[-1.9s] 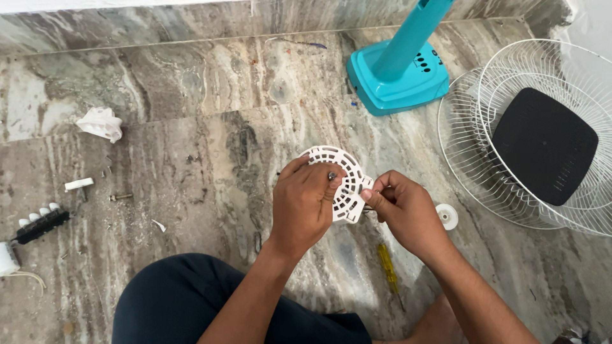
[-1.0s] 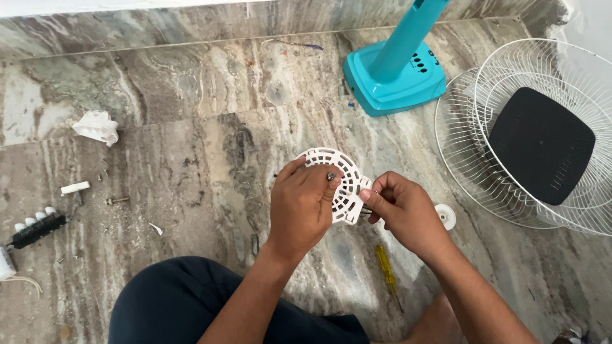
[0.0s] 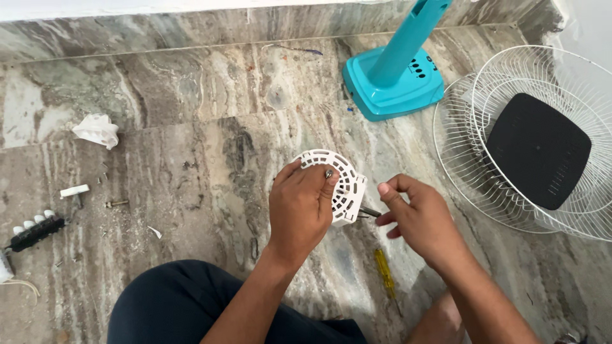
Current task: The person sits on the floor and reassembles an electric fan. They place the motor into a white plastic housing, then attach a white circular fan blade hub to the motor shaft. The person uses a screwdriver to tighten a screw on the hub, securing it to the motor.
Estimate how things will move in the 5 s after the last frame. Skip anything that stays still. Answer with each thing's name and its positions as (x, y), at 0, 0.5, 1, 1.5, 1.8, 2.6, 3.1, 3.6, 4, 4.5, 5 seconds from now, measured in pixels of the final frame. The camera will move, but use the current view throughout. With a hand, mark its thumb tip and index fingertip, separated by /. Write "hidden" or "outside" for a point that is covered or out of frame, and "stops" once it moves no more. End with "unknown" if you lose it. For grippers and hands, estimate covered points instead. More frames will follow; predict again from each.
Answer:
fan motor with white slotted housing: (330, 187) (330, 187) (331, 188) (334, 191) (332, 192) (333, 192) (339, 196) (342, 196) (342, 194) (348, 199) (343, 204)
left hand: (334, 172)/(332, 179) (334, 172)/(330, 175) (336, 175)/(334, 175) (332, 199)/(335, 171) (332, 195)/(336, 181) (336, 188)/(334, 186) (343, 197)/(340, 193) (346, 199)/(331, 157) (340, 188)/(338, 177) (354, 208)/(350, 188) (347, 209)/(343, 192)
right hand: (380, 188)/(378, 202) (372, 190)/(364, 206) (380, 185)/(367, 198) (378, 184)/(365, 196) (381, 180)/(369, 195) (375, 188)/(366, 204) (385, 184)/(375, 199) (389, 184)/(380, 200) (392, 182)/(382, 199) (398, 179)/(390, 197) (392, 183)/(386, 200)

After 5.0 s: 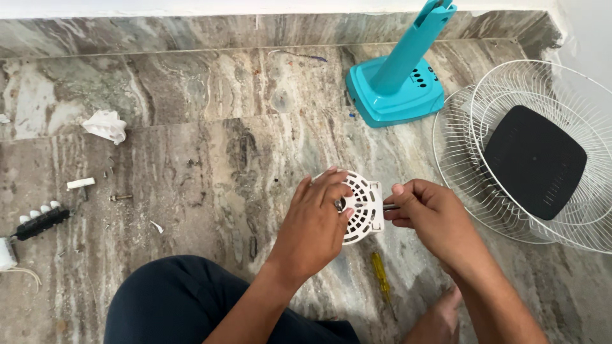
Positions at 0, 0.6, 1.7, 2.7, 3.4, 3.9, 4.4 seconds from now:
fan motor with white slotted housing: (347, 206) (345, 208) (330, 205) (334, 205) (329, 201) stops
left hand: (350, 211)/(347, 195) (348, 209)/(340, 206) (332, 210)/(337, 201) (330, 196)/(332, 197) (331, 198)/(330, 193) (331, 197)/(326, 192) (336, 200)/(332, 199)
right hand: (395, 188)/(389, 205) (391, 188)/(384, 205) (380, 185)/(371, 199) (378, 188)/(371, 203) (377, 188)/(370, 202) (368, 195)/(367, 195) (345, 210)/(348, 203)

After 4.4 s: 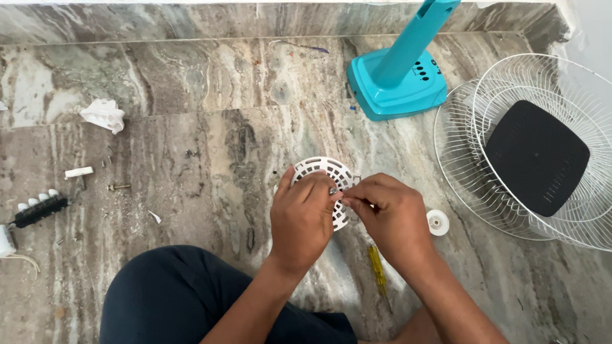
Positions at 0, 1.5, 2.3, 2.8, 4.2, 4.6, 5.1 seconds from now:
left hand: (337, 191)/(333, 189) (344, 192)/(339, 188) (341, 185)/(336, 182) (340, 188)/(335, 181) (345, 187)/(338, 185) (344, 182)/(337, 180) (336, 179)/(332, 174)
right hand: (346, 202)/(349, 194) (353, 200)/(348, 189) (353, 200)/(348, 188) (350, 199)/(351, 190) (354, 201)/(352, 192) (354, 199)/(350, 190) (367, 215)/(363, 165)

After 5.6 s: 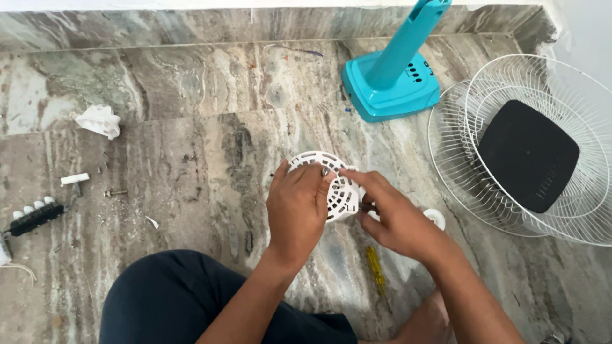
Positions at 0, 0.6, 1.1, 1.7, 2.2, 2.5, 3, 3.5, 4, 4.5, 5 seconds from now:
left hand: (330, 172)/(325, 178) (329, 183)/(333, 170) (325, 182)/(330, 174) (323, 175)/(325, 172) (322, 173)/(320, 170) (320, 173)/(320, 173) (316, 173)/(319, 173) (327, 183)/(324, 171) (324, 180)/(323, 173) (320, 175)/(320, 170) (321, 169)/(321, 168)
right hand: (364, 220)/(345, 174) (365, 212)/(341, 186) (357, 209)/(339, 189) (358, 211)/(337, 189) (357, 211)/(336, 189) (356, 210)/(335, 188) (356, 210)/(335, 190) (363, 208)/(343, 190) (364, 207)/(341, 189) (350, 213)/(331, 188) (381, 232)/(386, 210)

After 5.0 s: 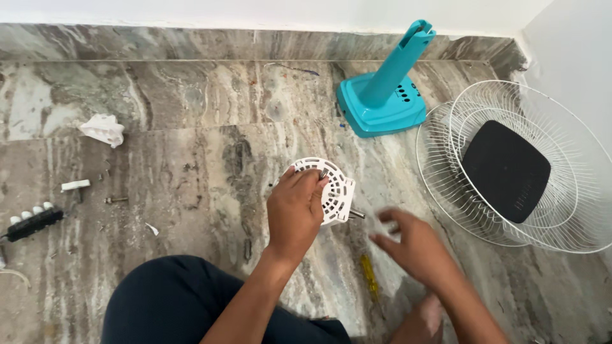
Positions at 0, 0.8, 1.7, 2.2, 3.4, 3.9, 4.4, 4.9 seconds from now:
yellow-handled screwdriver: (371, 280) (379, 189) (356, 180) (354, 181) hidden hidden hidden hidden
right hand: (375, 242)/(379, 222) (373, 193)/(404, 168) (360, 182)/(372, 161) (358, 168)/(374, 162) (348, 224)/(347, 205) (354, 214)/(349, 207) (355, 213)/(351, 205) (360, 214)/(354, 207)

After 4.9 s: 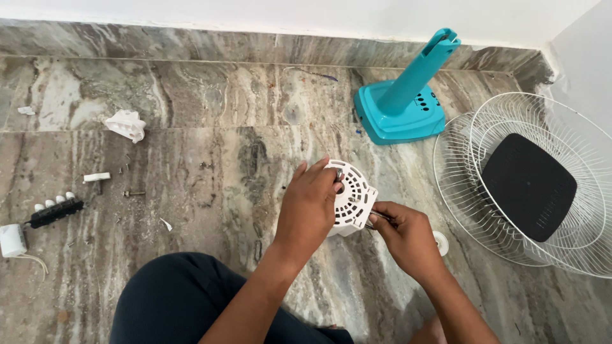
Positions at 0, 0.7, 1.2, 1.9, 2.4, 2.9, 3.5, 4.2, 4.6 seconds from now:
left hand: (337, 181)/(337, 178) (346, 187)/(341, 168) (350, 191)/(338, 195) (350, 184)/(341, 190) (351, 182)/(341, 192) (348, 178)/(337, 191) (344, 193)/(347, 173) (342, 192)/(345, 185) (342, 192)/(346, 186)
right hand: (371, 218)/(365, 210) (368, 222)/(365, 217) (369, 224)/(363, 217) (363, 219)/(358, 205) (355, 222)/(348, 204) (362, 228)/(363, 210) (376, 210)/(366, 224) (373, 215)/(365, 219) (369, 219)/(363, 205)

